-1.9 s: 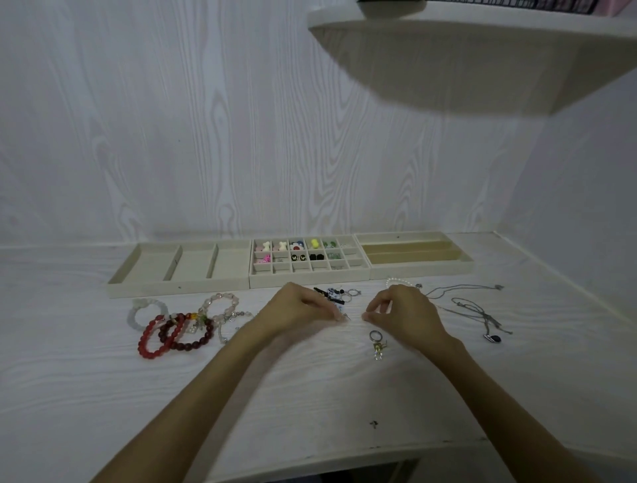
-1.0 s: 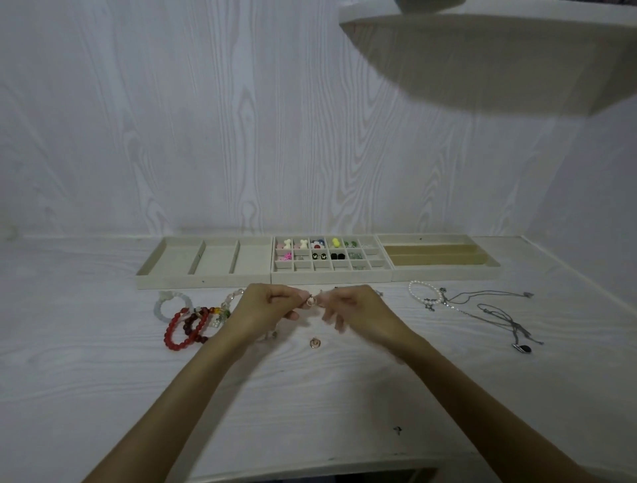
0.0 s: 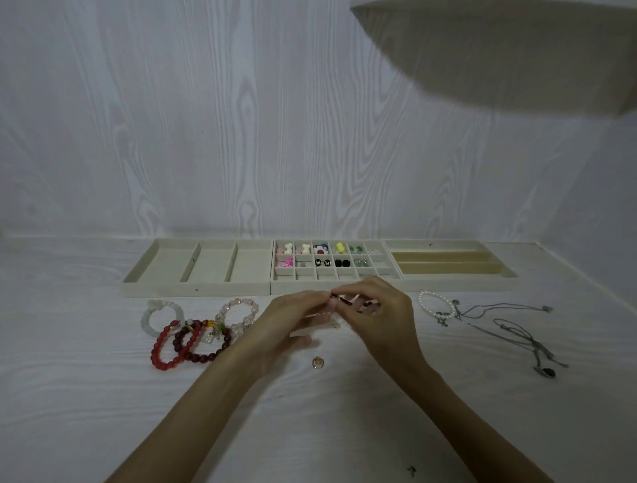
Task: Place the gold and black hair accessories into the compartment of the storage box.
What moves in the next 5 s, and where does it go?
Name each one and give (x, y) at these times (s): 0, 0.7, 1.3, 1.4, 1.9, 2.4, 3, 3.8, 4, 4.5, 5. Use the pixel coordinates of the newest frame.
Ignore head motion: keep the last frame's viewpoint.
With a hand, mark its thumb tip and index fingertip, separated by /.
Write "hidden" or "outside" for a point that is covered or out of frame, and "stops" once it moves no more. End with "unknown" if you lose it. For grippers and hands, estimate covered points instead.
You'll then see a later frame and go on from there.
gold and black accessory: (333, 299) (337, 290) (333, 250) (328, 244) (320, 271) (319, 274) stops
gold and black accessory: (317, 362) (317, 362) (317, 362) (317, 362) (317, 362) (317, 362) (317, 362) (317, 362) (317, 362) (318, 361) (318, 332)
left hand: (331, 290)/(342, 298) (332, 281)/(345, 294) (296, 248)/(300, 256) (284, 242)/(286, 247) (285, 266)/(288, 255) (283, 266)/(289, 256) (286, 270)/(288, 257) (286, 270)/(288, 258) (286, 272)/(288, 259) (293, 318)/(304, 314) (310, 348)/(320, 331)
right hand: (331, 301)/(334, 288) (344, 294)/(336, 283) (334, 251)/(335, 245) (326, 243)/(328, 239) (318, 268)/(318, 268) (314, 273)/(318, 269) (321, 257)/(322, 276) (318, 241)/(316, 273) (322, 239)/(319, 270) (314, 356)/(310, 343) (323, 325)/(319, 337)

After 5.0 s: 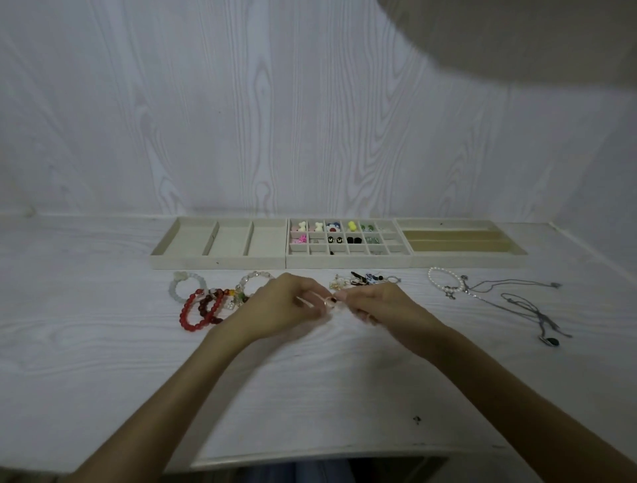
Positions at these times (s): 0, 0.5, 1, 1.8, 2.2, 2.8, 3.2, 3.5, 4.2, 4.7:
gold and black accessory: (331, 301) (346, 268) (353, 249) (341, 252) stops
left hand: (324, 314)/(334, 299) (344, 264)/(345, 273) (351, 246)/(351, 252) (340, 246)/(340, 247) (315, 230)/(327, 232) (332, 236)/(342, 244) (338, 238)/(333, 241) (339, 238)/(332, 241) (335, 242)/(335, 245) (336, 235)/(332, 239)
right hand: (336, 293)/(332, 304) (347, 267)/(344, 275) (354, 248)/(348, 266) (337, 247)/(338, 245) (333, 249)/(334, 247) (353, 230)/(337, 240) (355, 239)/(333, 246) (349, 242)/(333, 249) (347, 236)/(330, 245) (353, 233)/(333, 245)

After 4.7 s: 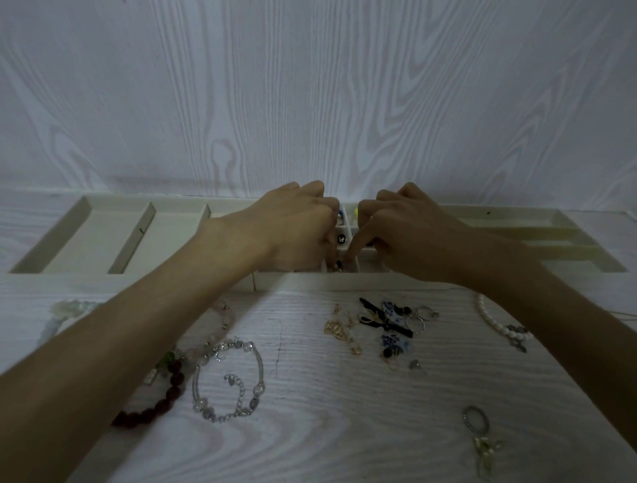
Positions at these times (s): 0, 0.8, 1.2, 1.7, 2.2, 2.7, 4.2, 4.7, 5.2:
gold and black accessory: (338, 265) (337, 264) (340, 245) (346, 220) (332, 263) hidden hidden (336, 265) (336, 265)
left hand: (338, 237)/(330, 240) (310, 219)/(321, 229) (315, 233)/(331, 232) (344, 212)/(342, 214) (342, 249)/(327, 238) (336, 245)/(333, 232) (342, 258)/(338, 256) (277, 252)/(306, 259) (322, 386)/(355, 357)
right hand: (366, 235)/(333, 251) (327, 251)/(326, 247) (337, 236)/(333, 235) (352, 213)/(337, 212) (361, 233)/(358, 227) (369, 236)/(355, 235) (362, 241)/(331, 262) (419, 316)/(389, 313) (461, 419)/(462, 394)

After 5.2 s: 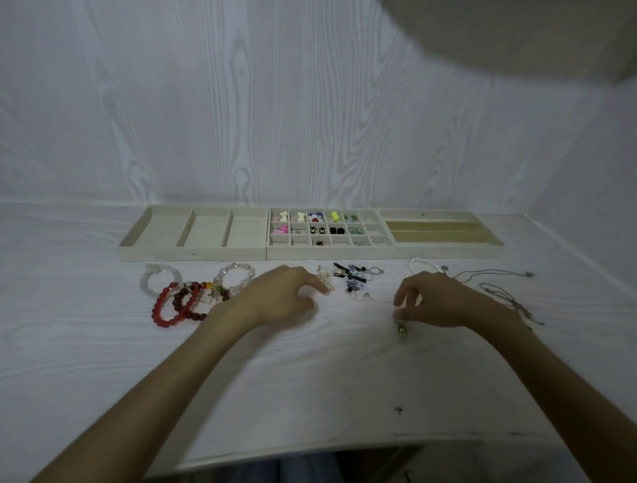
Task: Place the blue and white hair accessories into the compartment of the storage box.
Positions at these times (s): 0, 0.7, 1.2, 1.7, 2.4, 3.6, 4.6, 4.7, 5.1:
blue and white accessory with black ribbon: (354, 286) (358, 286) (341, 280) (339, 245) (326, 201) (347, 241) stops
silver ring: (398, 317) (378, 312) stops
left hand: (310, 299)/(329, 287) (356, 285)/(352, 284) (342, 263)/(347, 267) (328, 226)/(332, 232) (322, 203)/(324, 199) (339, 236)/(346, 225) (328, 223)/(346, 223) (332, 224)/(345, 225) (340, 229)/(350, 228)
right hand: (389, 315)/(392, 307) (369, 284)/(360, 281) (344, 302)/(332, 272) (338, 245)/(332, 248) (322, 200)/(324, 202) (349, 232)/(349, 230) (363, 255)/(359, 252) (358, 262)/(357, 257) (351, 277)/(354, 266)

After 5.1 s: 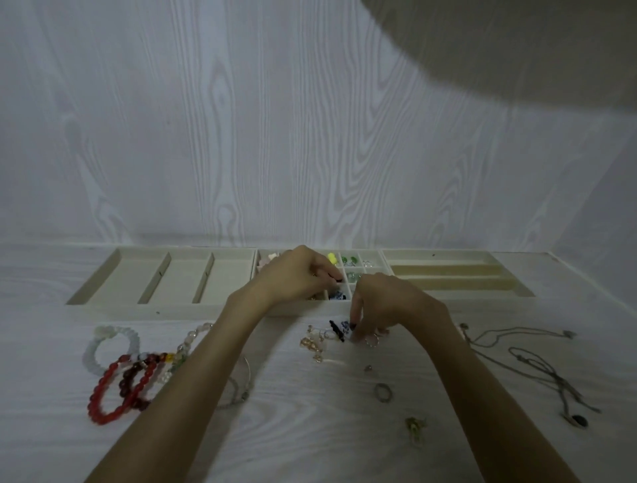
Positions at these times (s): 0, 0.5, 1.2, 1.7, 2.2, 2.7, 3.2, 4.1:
blue and white accessory with black ribbon: (347, 328) (354, 261) (343, 271) (342, 285) (340, 293) stops
left hand: (334, 282)/(346, 279) (342, 268)/(349, 240) (334, 279)/(338, 276) (331, 285)/(336, 273) (316, 284)/(339, 282) (313, 279)/(344, 279) (323, 289)/(341, 282) (325, 274)/(347, 268)
right hand: (349, 339)/(352, 323) (354, 260)/(354, 285) (349, 271)/(347, 272) (346, 286)/(349, 285) (346, 287)/(346, 288) (361, 270)/(343, 270) (371, 291)/(333, 283) (386, 279)/(344, 283)

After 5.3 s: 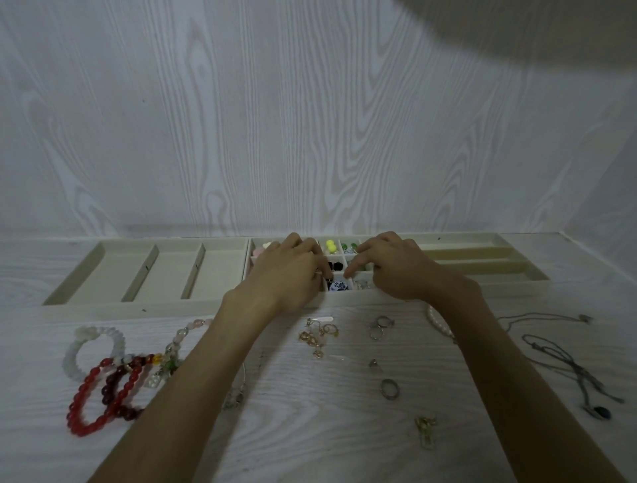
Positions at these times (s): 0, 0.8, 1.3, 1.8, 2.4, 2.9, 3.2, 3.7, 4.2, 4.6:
small white drop earring: (320, 320) (320, 320) (319, 318) (342, 289) (392, 237) (381, 260) (380, 265) (380, 265) hidden hidden
small white drop earring: (335, 358) (335, 358) (335, 358) (335, 358) (335, 358) (335, 358) (335, 358) (335, 358) (337, 315) (384, 242)
left hand: (321, 268)/(336, 268) (284, 280)/(302, 277) (284, 306)/(299, 312) (330, 300)/(337, 294) (376, 229)/(373, 237) (377, 254)/(370, 254) (370, 242)/(364, 246) (313, 306)/(332, 312) (330, 332)/(341, 316) (375, 249)/(375, 246)
right hand: (377, 268)/(338, 270) (413, 298)/(388, 301) (318, 316)/(316, 309) (346, 291)/(342, 284) (395, 237)/(398, 233) (379, 262)/(388, 260) (385, 253)/(393, 260) (346, 334)/(341, 328) (339, 324)/(334, 319) (391, 244)/(391, 243)

